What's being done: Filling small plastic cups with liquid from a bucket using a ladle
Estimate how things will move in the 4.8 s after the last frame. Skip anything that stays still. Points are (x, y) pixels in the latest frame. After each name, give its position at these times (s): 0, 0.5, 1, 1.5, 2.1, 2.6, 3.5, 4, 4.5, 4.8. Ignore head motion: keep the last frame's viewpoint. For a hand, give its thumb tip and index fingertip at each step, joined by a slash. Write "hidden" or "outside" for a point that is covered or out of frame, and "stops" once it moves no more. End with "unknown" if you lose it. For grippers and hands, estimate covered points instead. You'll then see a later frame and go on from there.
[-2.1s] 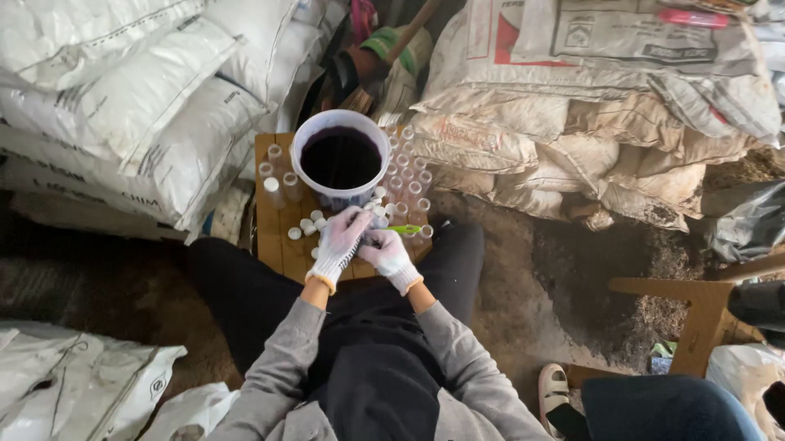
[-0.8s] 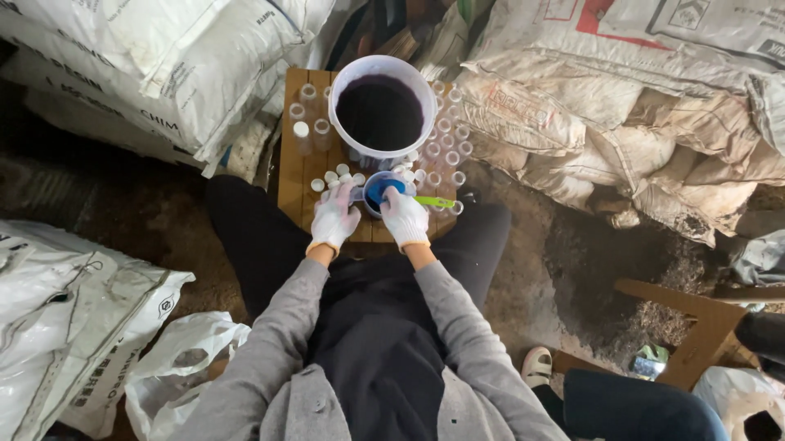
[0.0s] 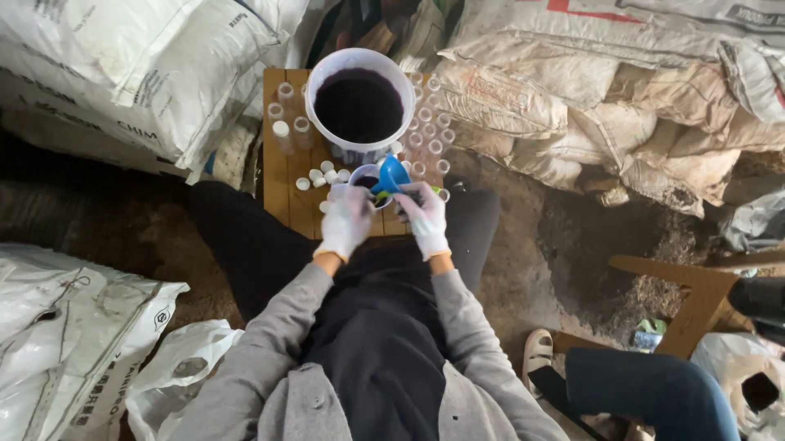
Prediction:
blue plastic funnel: (392, 175) (427, 205) (421, 202) (412, 206) (385, 194) (368, 178) (345, 168) (350, 166) (338, 172) (344, 170)
green plastic ladle: (383, 195) (383, 195) (383, 195) (383, 195) (383, 195) (383, 195) (383, 195) (408, 186) (394, 196) (387, 201)
small clear plastic bottle: hidden (402, 216) (404, 218) (397, 222) (367, 217) (349, 201) (339, 198) (343, 195) (333, 201) (337, 200)
left hand: (367, 201)/(365, 194) (409, 234)/(391, 205) (412, 224)/(401, 210) (414, 224)/(405, 218) (384, 220)/(379, 204) (354, 176)/(347, 181) (362, 196)/(346, 190) (364, 196)/(347, 184) (360, 201)/(344, 192) (365, 200)/(344, 194)
right hand: (397, 197)/(401, 191) (423, 231)/(428, 221) (416, 226)/(421, 220) (409, 232)/(415, 221) (386, 223)/(389, 210) (371, 208)/(370, 195) (402, 203)/(400, 201) (423, 180)/(437, 173) (381, 191)/(382, 183) (375, 208)/(371, 199)

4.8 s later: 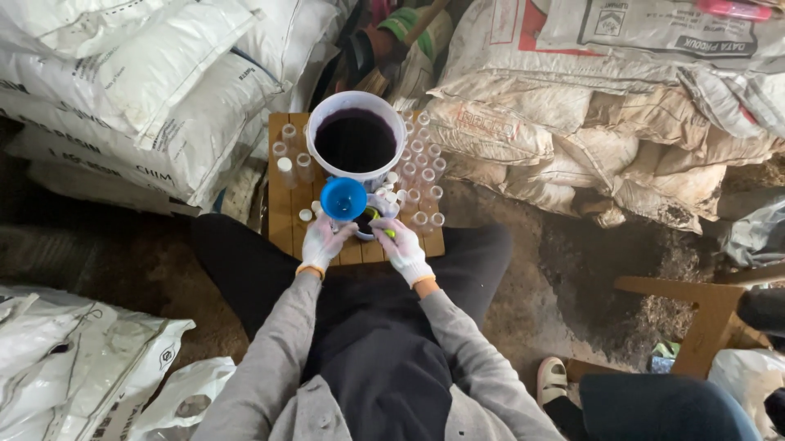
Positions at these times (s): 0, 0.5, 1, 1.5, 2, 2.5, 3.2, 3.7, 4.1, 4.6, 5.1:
right hand: (374, 233)/(370, 225) (395, 220)/(390, 215) (398, 224)/(392, 220) (403, 220)/(394, 216) (384, 229)/(381, 223) (389, 216)/(383, 215) (377, 239)/(372, 231) (379, 229)/(376, 223) stops

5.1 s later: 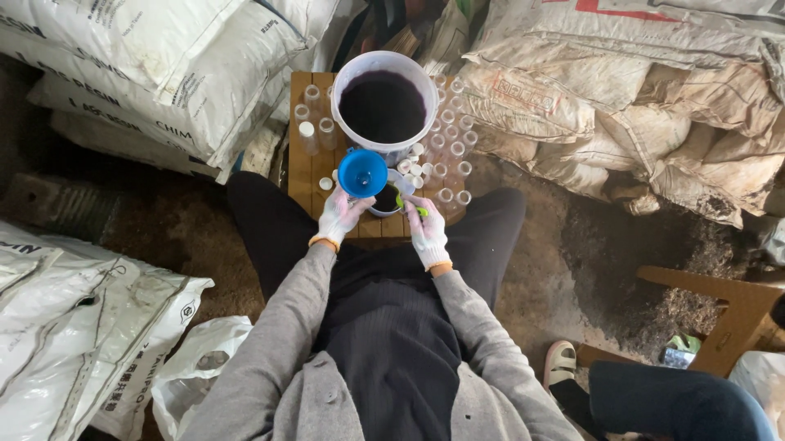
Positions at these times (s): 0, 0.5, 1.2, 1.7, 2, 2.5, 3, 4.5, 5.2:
green plastic ladle: (407, 203) (413, 202) (405, 197) (403, 202) (414, 200) (446, 174) (437, 161) (401, 182) (389, 188)
right hand: (405, 203)/(403, 198) (435, 198)/(426, 196) (411, 216)/(405, 207) (409, 209)/(406, 199) (446, 195)/(437, 193) (498, 173)/(490, 175) (497, 166)/(486, 166) (430, 221)/(418, 203) (417, 219)/(407, 206)

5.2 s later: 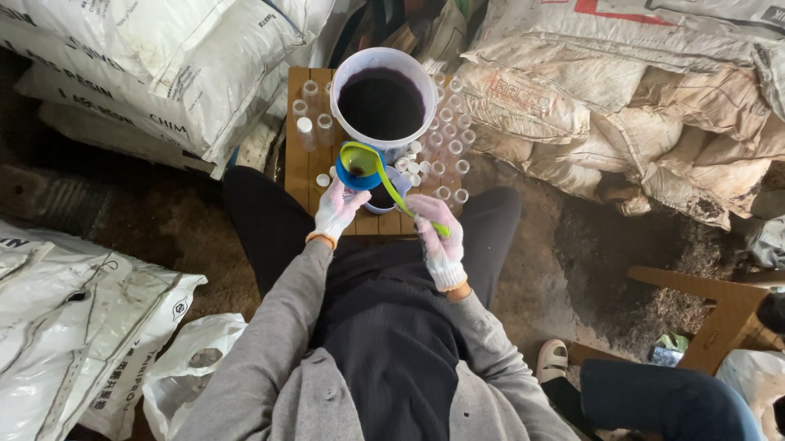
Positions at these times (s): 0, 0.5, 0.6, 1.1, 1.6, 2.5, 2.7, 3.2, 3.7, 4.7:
green plastic ladle: (389, 185) (401, 177) (428, 170) (400, 195) (398, 196) (440, 168) (442, 152) (419, 161) (396, 171) (395, 158)
right hand: (416, 216)/(406, 204) (427, 231)/(412, 210) (468, 204)/(454, 197) (407, 202)/(405, 194) (401, 201)/(398, 193) (483, 161)/(475, 161) (494, 149)/(484, 151) (460, 171)/(452, 171) (432, 197)/(424, 186) (426, 211)/(416, 190)

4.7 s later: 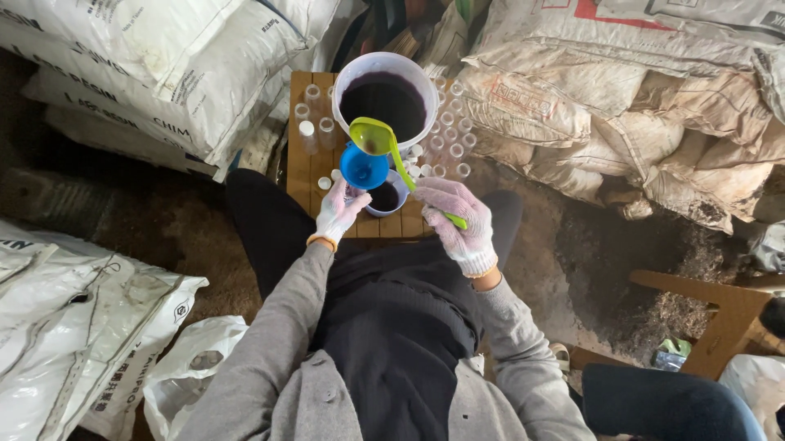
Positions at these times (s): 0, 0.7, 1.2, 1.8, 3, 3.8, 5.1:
green plastic ladle: (397, 160) (393, 171) (441, 178) (399, 198) stops
right hand: (427, 213)/(418, 192) (411, 228)/(402, 205) (472, 187)/(466, 183) (408, 197)/(408, 192) (411, 207)/(409, 200) (411, 205)/(414, 198) (423, 199)/(425, 194)

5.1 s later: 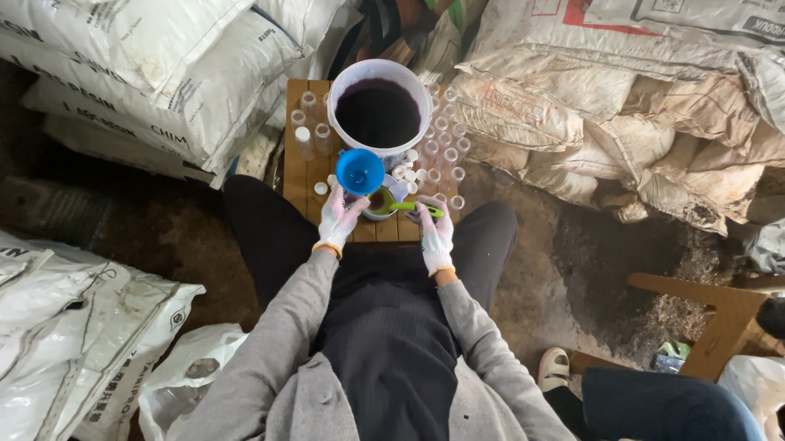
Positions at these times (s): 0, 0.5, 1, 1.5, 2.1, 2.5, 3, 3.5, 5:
green plastic ladle: (401, 206) (439, 183) (429, 161) (406, 170) (393, 177) (388, 183) (384, 190) (390, 188) (443, 188)
right hand: (420, 203)/(422, 198) (483, 177)/(477, 179) (477, 166)/(473, 165) (433, 204)/(428, 192) (416, 234)/(407, 215) (416, 246)/(404, 226) (409, 239)/(402, 222) (418, 227)/(412, 212) (489, 203)/(482, 206)

